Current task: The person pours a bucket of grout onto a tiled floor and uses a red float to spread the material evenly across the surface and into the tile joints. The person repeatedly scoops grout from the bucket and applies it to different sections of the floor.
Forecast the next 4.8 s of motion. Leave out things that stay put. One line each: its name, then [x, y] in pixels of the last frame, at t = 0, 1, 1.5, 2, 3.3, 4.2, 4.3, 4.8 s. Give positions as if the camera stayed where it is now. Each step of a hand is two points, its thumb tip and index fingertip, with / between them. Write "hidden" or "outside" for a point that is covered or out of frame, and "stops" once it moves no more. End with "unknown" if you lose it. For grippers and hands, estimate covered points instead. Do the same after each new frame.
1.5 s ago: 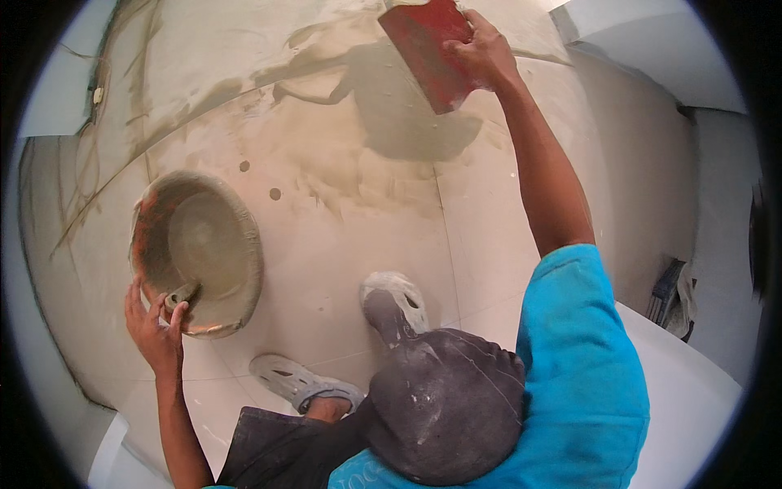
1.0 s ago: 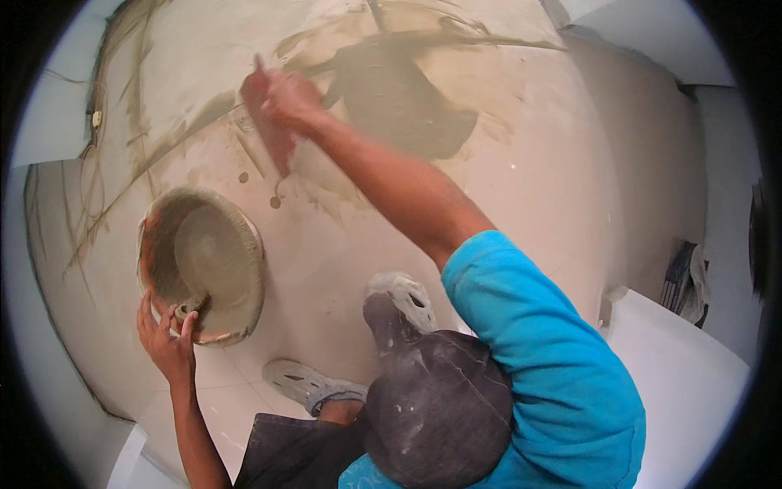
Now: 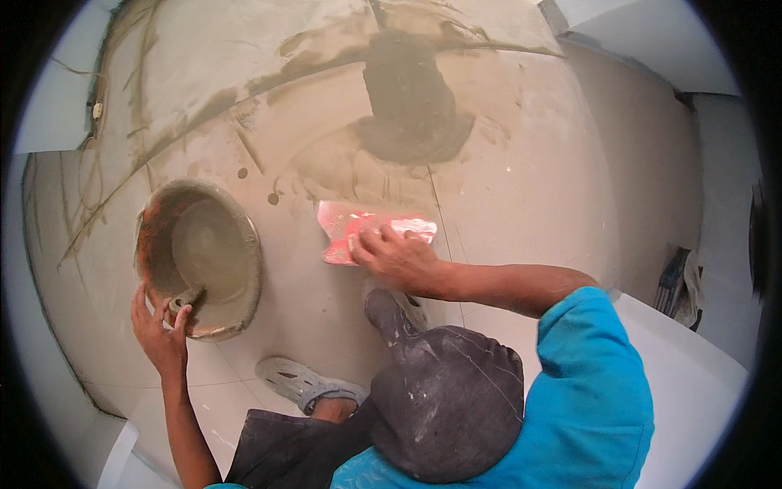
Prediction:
red plastic grout float: [373, 232] [436, 224] [414, 148] [471, 92] [487, 33] [370, 29] [362, 30] [374, 66]
right hand: [377, 252]/[362, 234] [456, 244]/[434, 227] [413, 179]/[400, 161] [487, 86]/[497, 72] [494, 24]/[497, 16] [366, 9]/[364, 4] [351, 17]/[348, 12] [412, 38]/[401, 32]

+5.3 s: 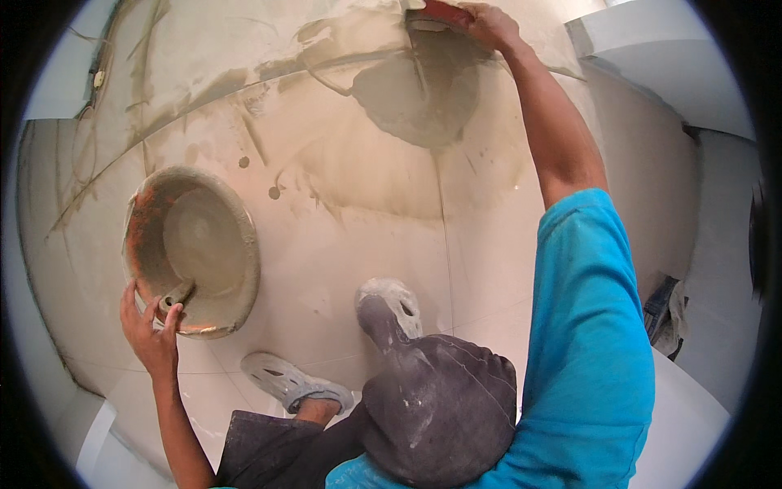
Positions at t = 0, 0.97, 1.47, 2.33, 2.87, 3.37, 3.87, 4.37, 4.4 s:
red plastic grout float: [442, 15] [518, 92] [469, 75] [334, 90] [374, 67] [333, 152] [379, 108] [404, 240] [405, 241]
right hand: [466, 18]/[461, 11] [531, 86]/[540, 72] [485, 66]/[494, 53] [284, 92]/[301, 65] [332, 56]/[364, 31] [315, 147]/[321, 117] [350, 106]/[357, 80] [400, 259]/[391, 230] [399, 262]/[389, 234]

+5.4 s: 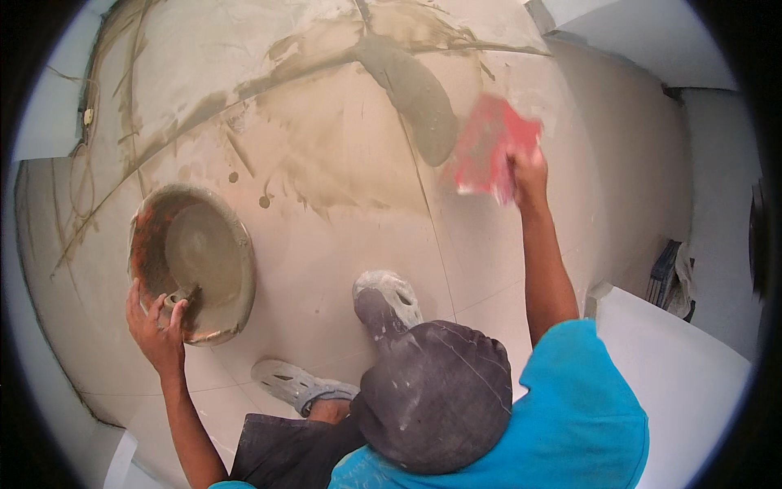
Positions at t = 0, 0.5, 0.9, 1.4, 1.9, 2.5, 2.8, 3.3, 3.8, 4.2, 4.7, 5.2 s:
red plastic grout float: [494, 147] [453, 147] [470, 93] [474, 68] [462, 22] [361, 36] [358, 22] [346, 82] [420, 16] [410, 54] [489, 82] [427, 67]
right hand: [506, 148]/[509, 135] [463, 155]/[485, 152] [486, 94]/[493, 84] [486, 63]/[486, 49] [463, 14]/[465, 6] [384, 22]/[379, 20] [386, 14]/[376, 9] [370, 58]/[355, 64] [436, 21]/[429, 9] [441, 55]/[429, 39] [500, 76]/[508, 63] [441, 54]/[451, 36]

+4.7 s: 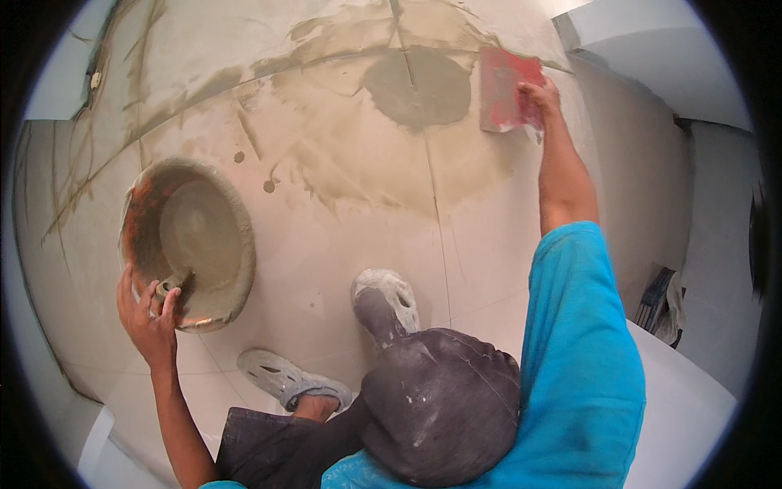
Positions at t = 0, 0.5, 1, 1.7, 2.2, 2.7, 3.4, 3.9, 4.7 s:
red plastic grout float: [508, 90] [451, 68] [299, 142] [364, 80] [379, 65] [381, 187] [388, 50] [348, 53] [416, 4]
right hand: [521, 86]/[529, 75] [467, 56]/[479, 40] [287, 152]/[277, 120] [326, 72]/[343, 46] [355, 63]/[369, 38] [375, 213]/[362, 183] [379, 73]/[381, 50] [361, 40]/[377, 24] [419, 11]/[415, 3]

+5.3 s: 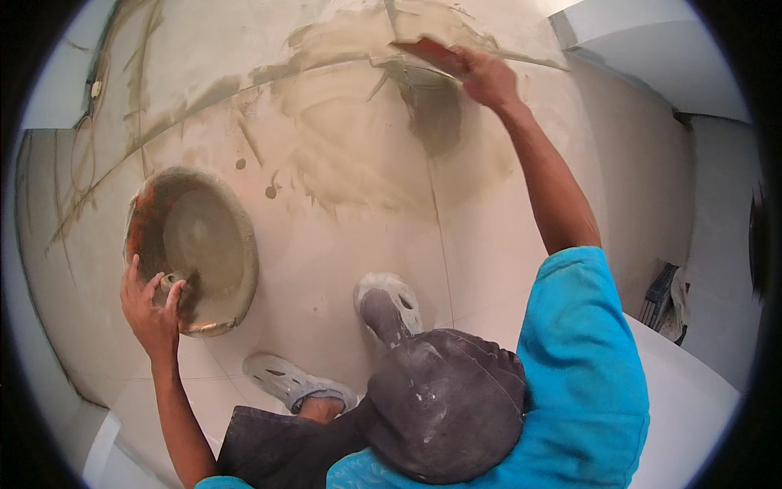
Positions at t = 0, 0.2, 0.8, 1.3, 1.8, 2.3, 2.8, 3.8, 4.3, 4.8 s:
red plastic grout float: [436, 55] [513, 83] [428, 65] [491, 166] [433, 153] [361, 95] [397, 89] [402, 71] [334, 109] [431, 80]
right hand: [465, 65]/[457, 51] [512, 72]/[514, 59] [435, 70]/[434, 59] [518, 173]/[500, 166] [454, 176]/[439, 164] [329, 101]/[337, 81] [385, 52]/[392, 41] [430, 64]/[421, 55] [341, 95]/[343, 83] [440, 59]/[446, 56]

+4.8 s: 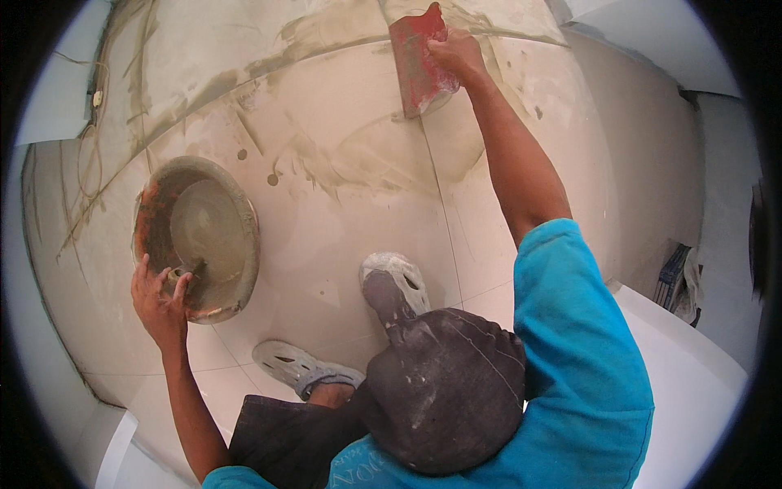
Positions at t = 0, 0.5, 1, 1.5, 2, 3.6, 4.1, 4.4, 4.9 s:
red plastic grout float: [420, 61] [382, 141] [406, 56] [425, 32] [467, 77] [427, 67] [415, 27] [392, 43] [400, 41]
right hand: [426, 40]/[433, 37] [387, 165]/[376, 142] [392, 55]/[389, 41] [437, 48]/[433, 33] [477, 64]/[478, 61] [441, 52]/[445, 47] [433, 37]/[426, 30] [420, 58]/[410, 45] [403, 59]/[407, 45]

